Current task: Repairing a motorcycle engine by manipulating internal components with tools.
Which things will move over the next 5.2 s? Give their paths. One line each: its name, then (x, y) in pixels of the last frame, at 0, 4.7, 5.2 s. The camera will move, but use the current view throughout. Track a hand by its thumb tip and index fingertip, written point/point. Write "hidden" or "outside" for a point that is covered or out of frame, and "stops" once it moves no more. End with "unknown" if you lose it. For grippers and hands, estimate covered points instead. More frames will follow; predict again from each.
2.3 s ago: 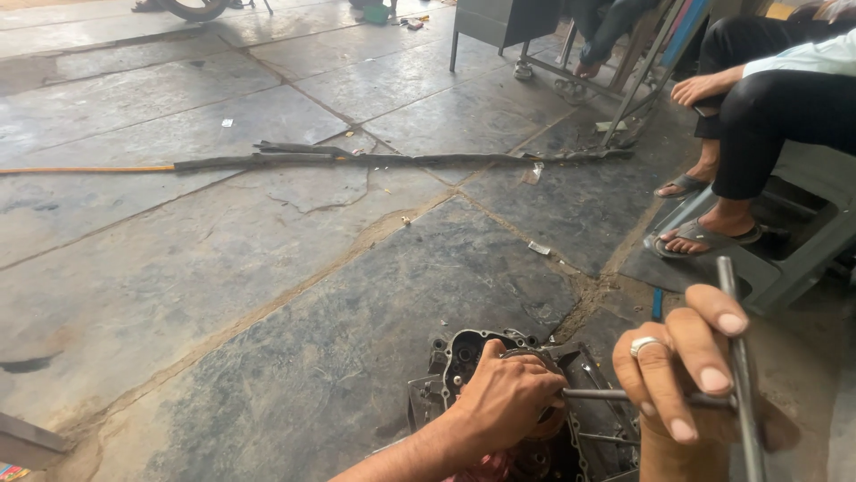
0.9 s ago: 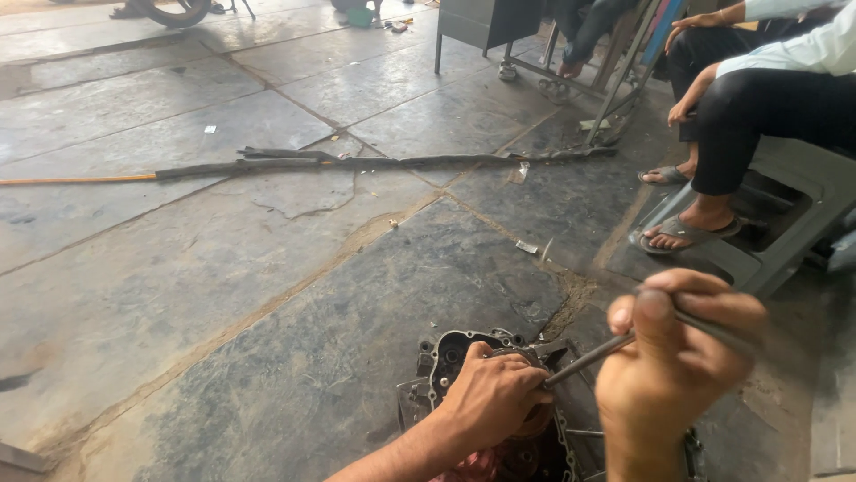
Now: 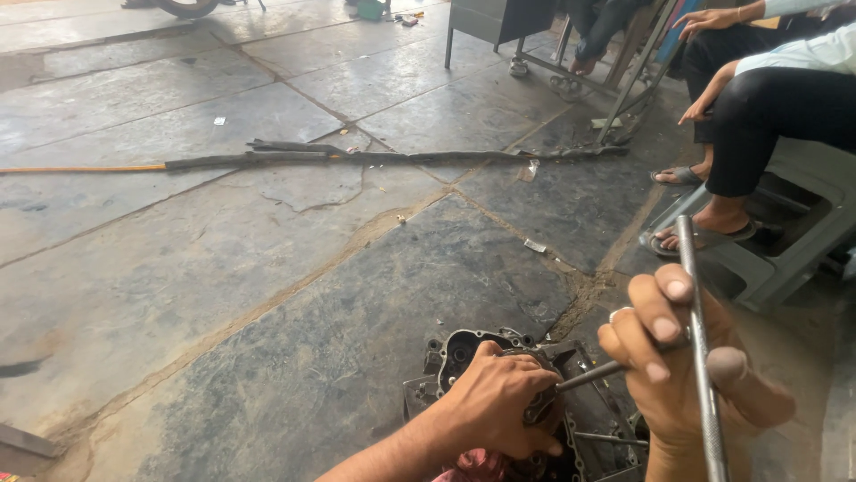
metal T-handle socket wrench: (695, 337) (685, 323) (680, 338)
left hand: (551, 439)/(557, 383) (533, 441)/(554, 384) (537, 443)/(555, 388)
right hand: (724, 357)/(668, 285) (628, 354)/(641, 345) (740, 353)/(637, 315)

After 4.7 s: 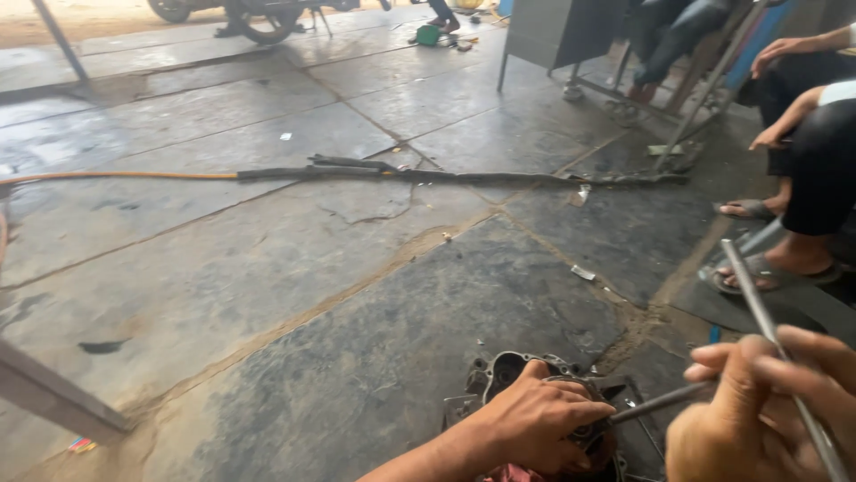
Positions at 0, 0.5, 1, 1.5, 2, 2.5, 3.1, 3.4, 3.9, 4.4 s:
metal T-handle socket wrench: (773, 361) (765, 381) (734, 403) (802, 398) (850, 446) (704, 440) (703, 439) (710, 398) (724, 381) (676, 402)
left hand: (583, 470)/(612, 414) (588, 473)/(612, 419) (584, 475)/(616, 424) (582, 475)/(614, 419) (551, 430)/(586, 408) (573, 444)/(581, 426) (576, 444)/(577, 413) (574, 454)/(576, 412) (586, 464)/(576, 416) (581, 452)/(575, 417)
right hand: (704, 387)/(718, 379) (839, 406)/(714, 351) (719, 366)/(756, 388) (765, 415)/(779, 410) outside outside (793, 428)/(759, 443) (651, 374)/(673, 382) (789, 401)/(672, 367) (640, 379)/(683, 390)

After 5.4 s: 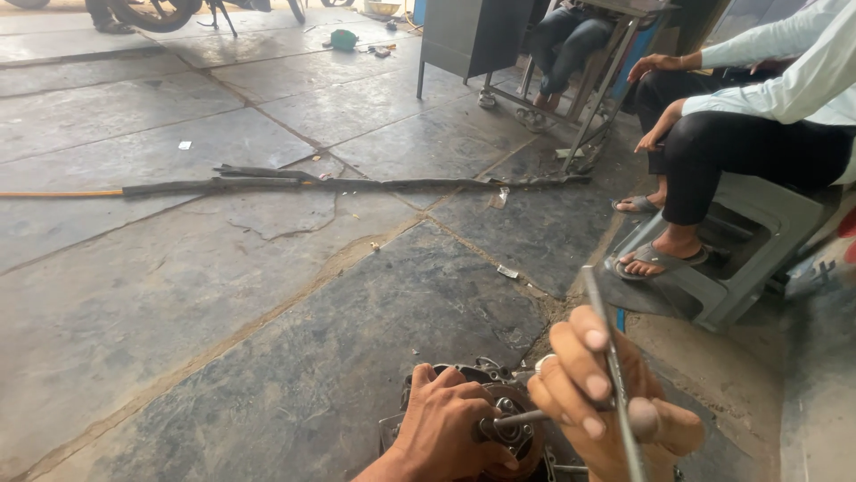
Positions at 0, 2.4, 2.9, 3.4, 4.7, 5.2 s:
metal T-handle socket wrench: (615, 391) hidden hidden hidden (593, 346) hidden
left hand: (513, 469)/(497, 425) (503, 420)/(506, 422) (505, 419)/(506, 420) (509, 413)/(511, 414) (525, 431)/(535, 416) (515, 424)/(526, 412)

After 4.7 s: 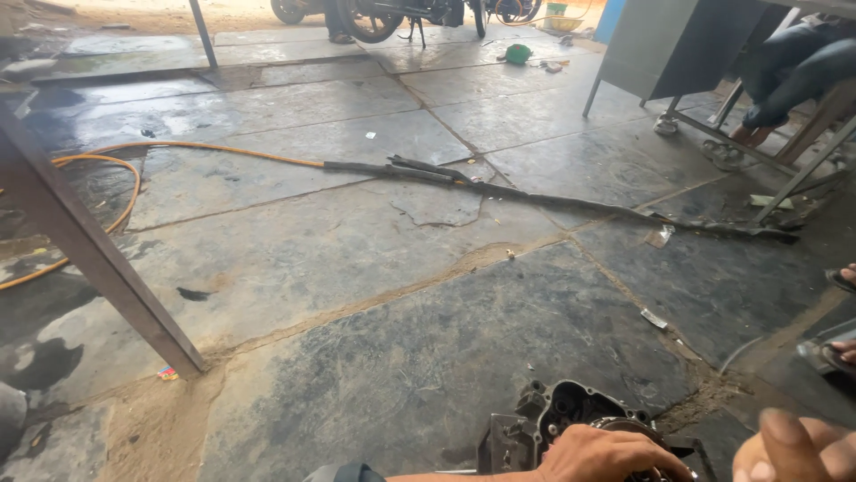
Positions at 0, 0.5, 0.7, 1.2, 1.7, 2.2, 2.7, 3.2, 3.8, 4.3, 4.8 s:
metal T-handle socket wrench: (782, 422) hidden hidden hidden (774, 476) outside (842, 476) (851, 470) (840, 454) outside outside
left hand: (662, 481)/(678, 471) (647, 471)/(664, 465) (647, 472)/(667, 466) outside/(672, 477) outside/(674, 480) outside outside outside outside outside/(667, 460) outside/(657, 438)
right hand: outside/(847, 447) (774, 458)/(768, 455) unknown

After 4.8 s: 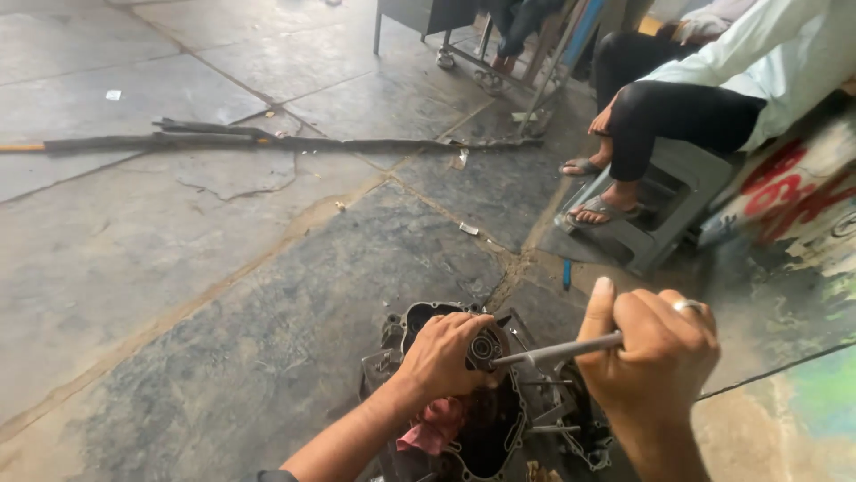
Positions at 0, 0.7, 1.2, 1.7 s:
metal T-handle socket wrench: (609, 343) (611, 318) (617, 308) (634, 255)
left hand: (491, 388)/(489, 318) (470, 357)/(493, 326) (492, 339)/(492, 324) (494, 334)/(489, 323)
right hand: (596, 290)/(616, 345) (617, 262)/(618, 311) (634, 274)/(627, 299) (622, 231)/(600, 203)

